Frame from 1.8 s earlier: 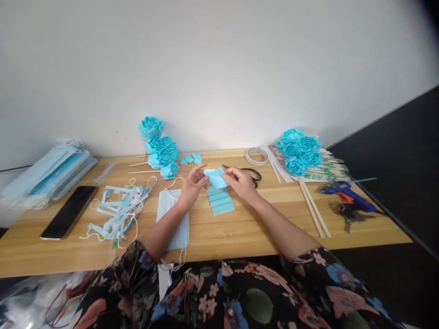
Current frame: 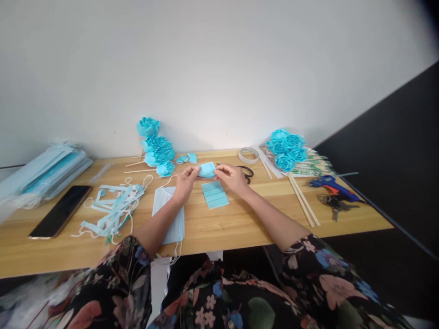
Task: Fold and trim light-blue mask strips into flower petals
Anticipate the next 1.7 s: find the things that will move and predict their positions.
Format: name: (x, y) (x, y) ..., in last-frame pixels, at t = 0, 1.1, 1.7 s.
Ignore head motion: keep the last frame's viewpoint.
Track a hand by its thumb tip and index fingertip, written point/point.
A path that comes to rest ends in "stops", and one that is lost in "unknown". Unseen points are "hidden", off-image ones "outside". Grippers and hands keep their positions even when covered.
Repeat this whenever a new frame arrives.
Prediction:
folded light-blue mask piece: (206, 170) (222, 176) (215, 176)
left hand: (201, 168)/(200, 172) outside (208, 255)/(211, 257)
right hand: (215, 172)/(215, 173) (224, 173)/(229, 176) (221, 173)/(222, 176)

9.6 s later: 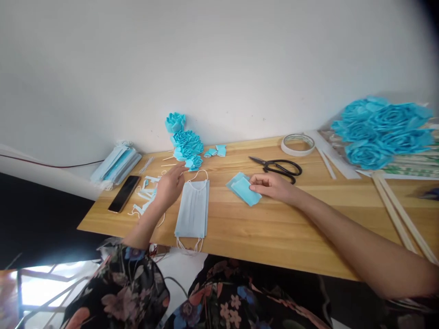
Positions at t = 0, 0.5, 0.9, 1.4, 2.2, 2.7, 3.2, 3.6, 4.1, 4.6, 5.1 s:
folded light-blue mask piece: (246, 190) (246, 192) (246, 192) (246, 192) (250, 179) (224, 165) (227, 164) (226, 167) (226, 172) stops
left hand: (182, 176)/(189, 169) (172, 158)/(176, 150) (165, 141)/(166, 131) (198, 145)/(201, 131) (217, 177)/(222, 177) (233, 170)/(232, 164) (224, 164)/(221, 165) (225, 169)/(226, 167) (228, 171)/(229, 173) (221, 167)/(221, 171) (222, 168)/(222, 173)
right hand: (248, 188)/(253, 191) (248, 188)/(253, 192) (248, 189)/(253, 192) (248, 189)/(253, 192) (253, 174)/(255, 178) (231, 165)/(236, 170) (234, 166)/(239, 170) (233, 171)/(236, 174) (231, 172)/(234, 173) (235, 169)/(241, 175) (236, 168)/(240, 175)

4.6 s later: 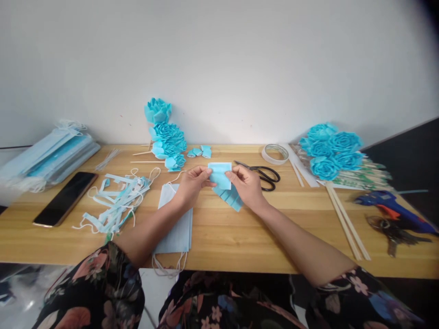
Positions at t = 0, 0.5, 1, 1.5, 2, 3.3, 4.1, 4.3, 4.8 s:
folded light-blue mask piece: (220, 175) (221, 175) (221, 175) (223, 174) (222, 176) (221, 175) (224, 179) (229, 178) (228, 184)
left hand: (214, 170)/(211, 174) (216, 172)/(212, 176) (216, 171)/(213, 176) (218, 173)/(216, 172) (219, 174)/(213, 178) (217, 171)/(210, 179) (215, 175)/(213, 177) (220, 179)/(217, 181) (219, 181)/(218, 183)
right hand: (227, 173)/(231, 180) (228, 172)/(231, 179) (227, 174)/(230, 179) (230, 172)/(230, 176) (229, 172)/(231, 177) (230, 171)/(230, 176) (227, 176)/(227, 177) (231, 171)/(233, 175) (223, 182)/(224, 182)

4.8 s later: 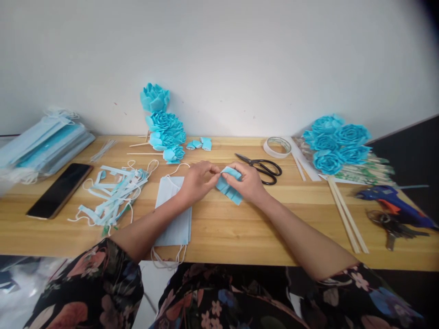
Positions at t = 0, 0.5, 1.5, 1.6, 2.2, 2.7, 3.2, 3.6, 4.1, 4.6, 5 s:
folded light-blue mask piece: (229, 177) (224, 169) (217, 167) (218, 167) (218, 167) (217, 169) (220, 174) (205, 159) (194, 151) stops
black-handled scissors: (261, 167) (261, 167) (261, 167) (261, 167) (261, 167) (261, 167) (261, 167) (257, 168) (264, 157) (245, 178) (240, 181)
left hand: (219, 174)/(219, 176) (216, 166)/(211, 167) (219, 167)/(215, 171) (220, 168)/(216, 171) (219, 167)/(215, 169) (222, 170)/(217, 170) (225, 176)/(222, 177) (210, 159)/(208, 157) (200, 149)/(199, 149) stops
right hand: (224, 175)/(224, 175) (228, 170)/(231, 169) (226, 170)/(225, 166) (223, 173)/(223, 166) (225, 173)/(230, 176) (226, 172)/(227, 175) (228, 169)/(227, 171) (260, 164)/(262, 164) (250, 161)/(248, 150) (242, 169)/(219, 177) (238, 170)/(215, 179)

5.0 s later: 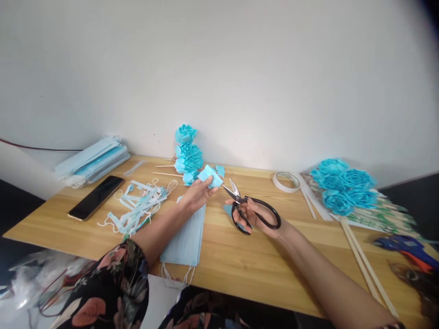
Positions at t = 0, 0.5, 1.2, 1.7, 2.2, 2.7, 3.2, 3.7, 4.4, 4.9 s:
folded light-blue mask piece: (211, 177) (218, 184) (219, 183) (219, 183) (219, 184) (217, 182) (216, 183) (218, 184) (217, 184) (220, 187)
left hand: (215, 176)/(216, 175) (223, 185)/(224, 183) (222, 184)/(222, 185) (221, 184)/(224, 182) (220, 184)/(223, 183) (220, 182)/(220, 181) (220, 182)/(222, 183) (221, 183)/(223, 184) (220, 182)/(223, 182) (224, 187)/(227, 186)
right hand: (248, 198)/(227, 204) (246, 197)/(227, 203) (249, 194)/(233, 205) (247, 195)/(234, 206) (242, 198)/(231, 207) (241, 200)/(228, 207) (247, 202)/(225, 195) (248, 200)/(227, 191) stops

